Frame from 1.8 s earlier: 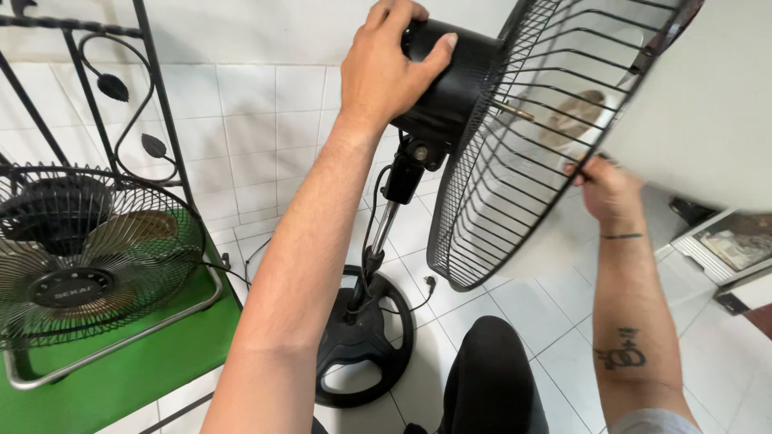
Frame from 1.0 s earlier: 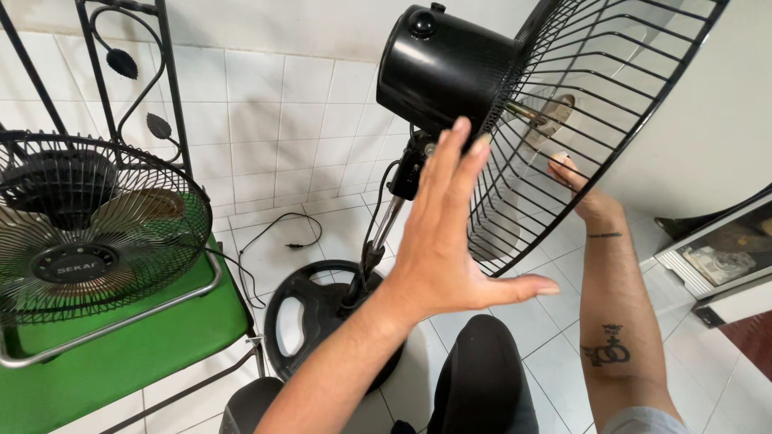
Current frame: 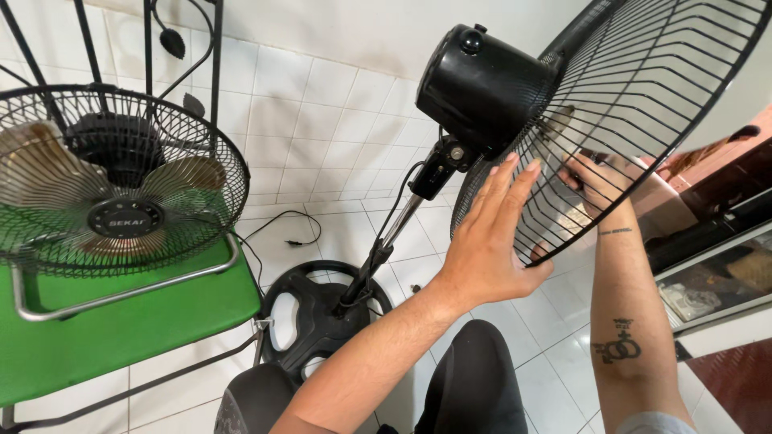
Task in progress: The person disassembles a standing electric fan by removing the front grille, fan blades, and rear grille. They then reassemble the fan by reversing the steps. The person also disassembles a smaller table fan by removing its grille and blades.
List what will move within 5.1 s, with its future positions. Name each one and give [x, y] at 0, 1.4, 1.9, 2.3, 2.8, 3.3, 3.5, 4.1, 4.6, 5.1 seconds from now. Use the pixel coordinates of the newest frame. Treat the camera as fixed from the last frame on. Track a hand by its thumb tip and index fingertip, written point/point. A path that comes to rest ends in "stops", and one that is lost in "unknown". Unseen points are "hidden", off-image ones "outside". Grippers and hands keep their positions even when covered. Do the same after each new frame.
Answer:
black pedestal fan with rear grille: [485, 121] [473, 126] [474, 126] [473, 124] [462, 114] [435, 111] [419, 136] [340, 113] [320, 109] [294, 104]
gray three-blade fan propeller: [564, 135] [549, 144] [550, 142] [551, 146] [539, 130] [473, 98] [509, 119] [475, 85] [424, 80] [417, 88]
small black-handled screwdriver: hidden hidden hidden hidden hidden [560, 142] [547, 167] [460, 219] [461, 225] [463, 214]
left hand: [546, 264]/[533, 166] [531, 255]/[517, 172] [533, 252]/[524, 172] [531, 253]/[529, 173] [519, 243]/[535, 173] [580, 200]/[607, 133] [530, 197]/[545, 132] [389, 78]/outside [279, 35]/outside [342, 83]/outside
right hand: [567, 156]/[569, 158] [570, 145]/[564, 135] [570, 138]/[558, 131] [561, 134]/[544, 129] [558, 116]/[534, 116] [563, 132]/[543, 133] [541, 152]/[539, 156] [481, 182]/[464, 185] [469, 196]/[455, 200] [459, 206]/[456, 196]

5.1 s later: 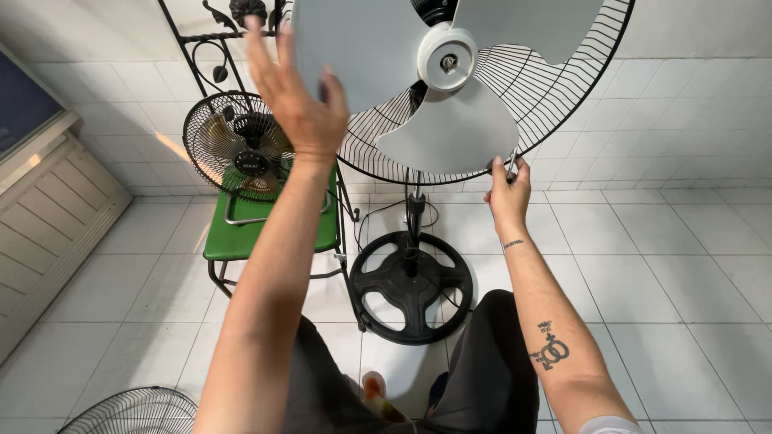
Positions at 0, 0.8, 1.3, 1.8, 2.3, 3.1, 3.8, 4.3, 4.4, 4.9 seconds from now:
black pedestal fan with rear grille: [415, 102] [432, 139] stops
round black wire front grille: [130, 422] [130, 422] [130, 422] [130, 422] [130, 422] outside outside [53, 269] [62, 276] [75, 392]
black blade locking cap: hidden outside outside outside outside outside [28, 375] hidden hidden hidden
small black-handled screwdriver: [511, 171] [365, 201] [167, 334] [164, 378] [191, 396] [149, 404] [237, 236] [292, 213] [293, 211] [311, 215]
left hand: [319, 64]/[280, 27] [273, 193]/[264, 175] outside outside outside outside [48, 347]/[31, 362] [147, 304]/[129, 321] [144, 310]/[128, 324] [120, 358]/[106, 360]
right hand: [498, 160]/[512, 157] [336, 196]/[341, 189] [134, 351]/[145, 351] [134, 393]/[147, 390] [166, 403]/[168, 397] [113, 423]/[130, 418] [233, 245]/[222, 232] [300, 215]/[289, 211] [301, 215]/[288, 210] [232, 249]/[227, 221]

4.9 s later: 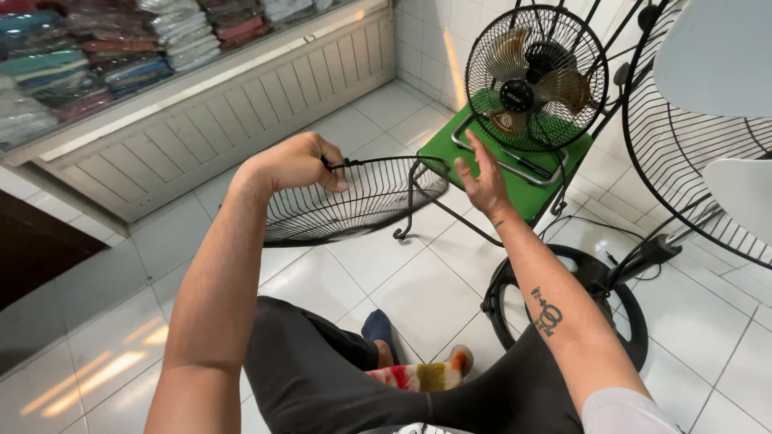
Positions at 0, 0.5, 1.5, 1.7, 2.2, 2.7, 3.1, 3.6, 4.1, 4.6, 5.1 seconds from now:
gray three-blade fan propeller: [757, 127] [757, 127] [757, 127] [757, 127] [757, 127] [757, 127] [757, 127] [757, 127] outside outside outside
round black wire front grille: [344, 203] [436, 217] [613, 343] [604, 342] [611, 349] [614, 342] stops
black blade locking cap: hidden hidden hidden hidden [610, 265] [748, 319] outside outside outside outside outside
left hand: [344, 191]/[336, 186] [418, 170]/[391, 179] [587, 311]/[561, 274] [586, 315]/[561, 283] [653, 288]/[644, 283] outside outside outside outside/[761, 62] outside outside
right hand: [458, 162]/[469, 134] [581, 194]/[578, 223] outside [769, 396]/[759, 433] outside/[766, 384] [741, 343]/outside outside outside outside outside outside

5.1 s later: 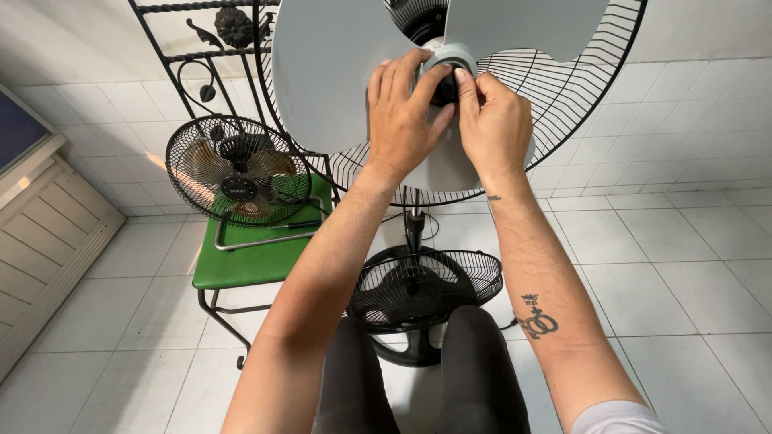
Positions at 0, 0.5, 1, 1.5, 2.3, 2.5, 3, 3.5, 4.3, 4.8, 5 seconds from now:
black pedestal fan with rear grille: [419, 133] [419, 133] [419, 133] [419, 133] [419, 133] [419, 133] [404, 137] [388, 124] stops
black blade locking cap: [445, 86] [452, 81] [452, 79] [453, 80] [454, 82] [453, 84] [452, 81] [474, 71] [471, 74] [468, 74] [456, 77]
left hand: [449, 108]/[445, 66] [436, 105]/[439, 69] [434, 101]/[444, 70] [444, 109]/[439, 67] [435, 103]/[449, 61] [433, 103]/[433, 55] [299, 110]/[235, 99] [350, 140]/[315, 106] [341, 137]/[319, 109] [339, 142]/[301, 112] [365, 138]/[331, 108]
right hand: [460, 72]/[471, 108] [454, 86]/[468, 69] [459, 85]/[469, 97] [463, 82]/[472, 87] [445, 103]/[467, 71] [441, 95]/[464, 65] [450, 107]/[437, 81] [466, 75]/[488, 62] [470, 59]/[492, 65] [460, 79]/[487, 80] [449, 74]/[480, 92]

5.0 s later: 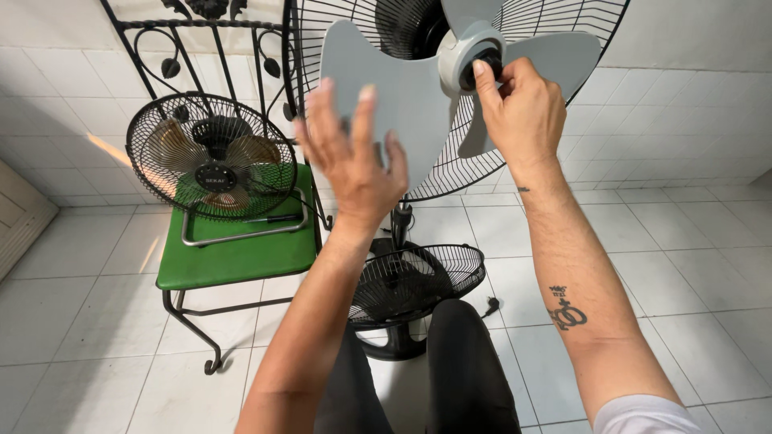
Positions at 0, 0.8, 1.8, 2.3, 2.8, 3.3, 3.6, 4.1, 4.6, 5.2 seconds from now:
left hand: [387, 124]/[362, 87] [473, 93]/[481, 45] [461, 95]/[491, 38] [456, 95]/[487, 39] [468, 90]/[485, 37] [461, 79]/[481, 39] [463, 91]/[482, 40] [465, 69]/[480, 42] [452, 85]/[483, 36] [457, 82]/[482, 34]
right hand: [476, 64]/[502, 85] [490, 55]/[495, 97] [496, 89]/[491, 65] [483, 55]/[505, 84] [494, 47]/[492, 99] [476, 85]/[498, 62] [474, 66]/[491, 94] [487, 56]/[501, 65] [480, 87]/[495, 53] [474, 61]/[491, 73]

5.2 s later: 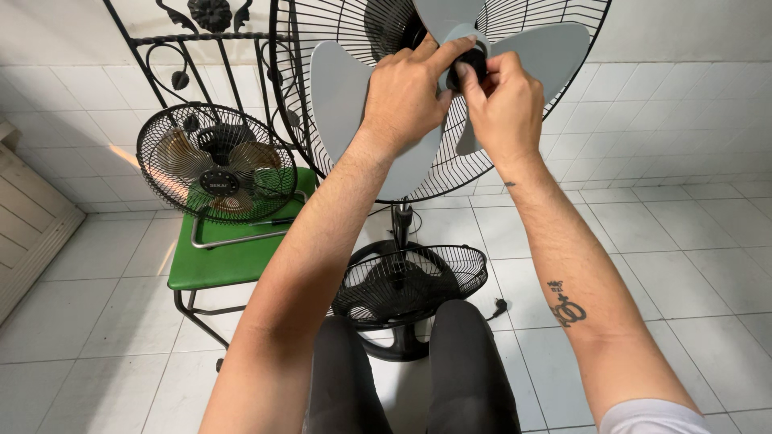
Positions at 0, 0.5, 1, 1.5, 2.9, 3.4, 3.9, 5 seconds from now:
black blade locking cap: [468, 68] [467, 67] [465, 70] [469, 68] [466, 78] [466, 79] [457, 80] [460, 74]
left hand: [447, 86]/[467, 37] [456, 90]/[466, 40] [450, 94]/[467, 40] [457, 95]/[469, 41] [454, 97]/[469, 49] [453, 88]/[464, 50] [443, 97]/[462, 50] [431, 101]/[455, 47]
right hand: [462, 64]/[480, 74] [488, 44]/[472, 101] [462, 83]/[478, 67] [471, 103]/[470, 80] [540, 75]/[525, 57] [531, 90]/[509, 60] [522, 83]/[494, 66] [549, 79]/[519, 56]

